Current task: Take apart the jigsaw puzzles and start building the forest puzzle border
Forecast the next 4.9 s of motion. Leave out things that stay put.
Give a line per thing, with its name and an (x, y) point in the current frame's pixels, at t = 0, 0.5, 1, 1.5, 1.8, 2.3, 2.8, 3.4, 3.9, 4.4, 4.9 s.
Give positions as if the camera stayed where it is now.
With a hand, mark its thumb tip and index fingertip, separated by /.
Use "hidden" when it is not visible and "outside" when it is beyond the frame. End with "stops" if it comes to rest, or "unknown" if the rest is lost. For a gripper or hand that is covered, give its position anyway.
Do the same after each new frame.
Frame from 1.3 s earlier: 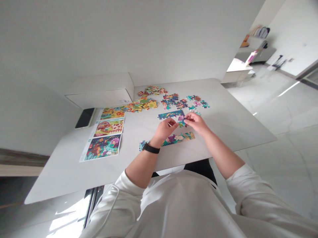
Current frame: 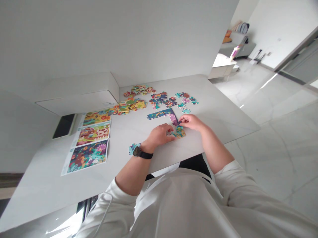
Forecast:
left hand: (174, 138)/(173, 132) (174, 139)/(174, 132) (174, 138)/(178, 129) (175, 139)/(179, 130) (175, 139)/(179, 130) (175, 139)/(179, 130) (174, 135)/(174, 125) (161, 126)/(158, 119) (146, 134)/(145, 126) (140, 151)/(142, 145) (141, 151)/(142, 145)
right hand: (179, 125)/(179, 123) (178, 126)/(178, 124) (179, 126)/(177, 124) (179, 126)/(177, 125) (179, 126)/(177, 125) (179, 124)/(175, 124) (179, 124)/(175, 124) (178, 125)/(174, 124) (178, 124)/(173, 122) stops

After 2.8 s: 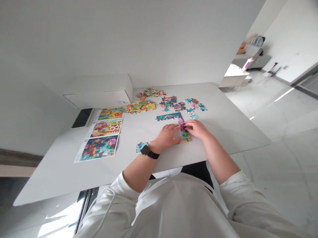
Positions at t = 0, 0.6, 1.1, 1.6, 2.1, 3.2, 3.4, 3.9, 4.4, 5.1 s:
left hand: (180, 138)/(182, 129) (168, 128)/(167, 121) (154, 134)/(154, 127) (147, 149)/(149, 144) (147, 150)/(149, 144) (142, 125)/(142, 127) (143, 126)/(141, 130) (143, 126)/(141, 130) (141, 125)/(142, 129) (149, 141)/(148, 136)
right hand: (186, 128)/(182, 128) (185, 129)/(182, 128) (185, 128)/(181, 125) (182, 130)/(179, 125) (184, 127)/(179, 125) (180, 119)/(180, 122) (180, 120)/(181, 123) (179, 121)/(179, 124) (176, 119)/(180, 127) (175, 123)/(172, 119)

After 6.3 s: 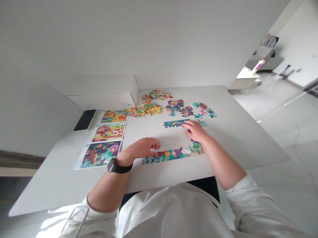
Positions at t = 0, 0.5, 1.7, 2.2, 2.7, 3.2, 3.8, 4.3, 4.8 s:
left hand: (156, 154)/(158, 150) (157, 138)/(153, 141) (152, 135)/(153, 129) (152, 135)/(153, 130) (152, 135)/(153, 130) (152, 135)/(153, 130) (156, 145)/(155, 136) (159, 154)/(161, 142) (160, 145)/(160, 138)
right hand: (185, 131)/(181, 126) (186, 128)/(182, 125) (191, 115)/(189, 112) (196, 118)/(191, 116) (193, 118)/(193, 114) (195, 117)/(193, 114) (177, 132)/(172, 127) (178, 131)/(174, 127) (187, 120)/(184, 116)

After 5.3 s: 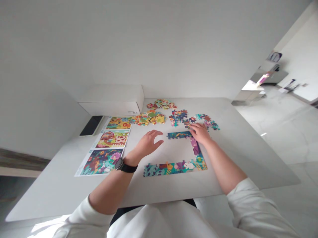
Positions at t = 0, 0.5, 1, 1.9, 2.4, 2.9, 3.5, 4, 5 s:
left hand: (163, 140)/(163, 135) (174, 121)/(174, 117) (176, 115)/(178, 113) (178, 114)/(179, 112) (199, 118)/(202, 115) (189, 113)/(190, 111) (172, 125)/(173, 121) (176, 123)/(177, 117) (185, 120)/(183, 117)
right hand: (190, 130)/(188, 127) (188, 129)/(186, 125) (189, 126)/(189, 123) (190, 125)/(189, 123) (202, 125)/(204, 122) (201, 124)/(205, 121) (189, 128)/(187, 126) (194, 126)/(195, 122) (195, 126)/(195, 122)

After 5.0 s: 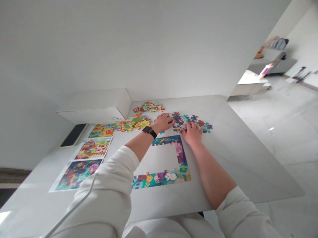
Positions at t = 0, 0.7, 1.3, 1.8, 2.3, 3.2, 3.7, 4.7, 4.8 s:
blue and orange jigsaw edge piece: hidden (172, 118) (169, 115) (146, 126) (144, 136) (150, 143) stops
left hand: (173, 123)/(172, 120) (173, 122)/(172, 118) (169, 115)/(167, 113) (143, 127)/(140, 128) (141, 137)/(139, 138) (144, 144)/(145, 141) (148, 149)/(152, 147) (146, 148)/(147, 139) (147, 148)/(147, 139)
right hand: (183, 129)/(185, 125) (183, 129)/(185, 124) (183, 129)/(185, 124) (185, 130)/(186, 125) (167, 132)/(165, 128) (164, 141)/(160, 139) (163, 143)/(159, 141) stops

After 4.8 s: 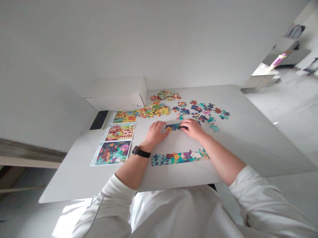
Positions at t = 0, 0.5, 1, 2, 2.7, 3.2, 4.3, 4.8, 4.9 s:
left hand: (167, 133)/(167, 124) (168, 132)/(168, 127) (166, 130)/(165, 122) (169, 155)/(167, 149) (171, 156)/(170, 150) (167, 131)/(165, 128) (168, 135)/(171, 131) stops
right hand: (181, 129)/(178, 127) (183, 128)/(179, 126) (186, 123)/(182, 121) (192, 134)/(190, 125) (193, 133)/(190, 124) (188, 129)/(185, 126) (197, 116)/(194, 113) (213, 106)/(214, 103) (212, 108)/(213, 105)

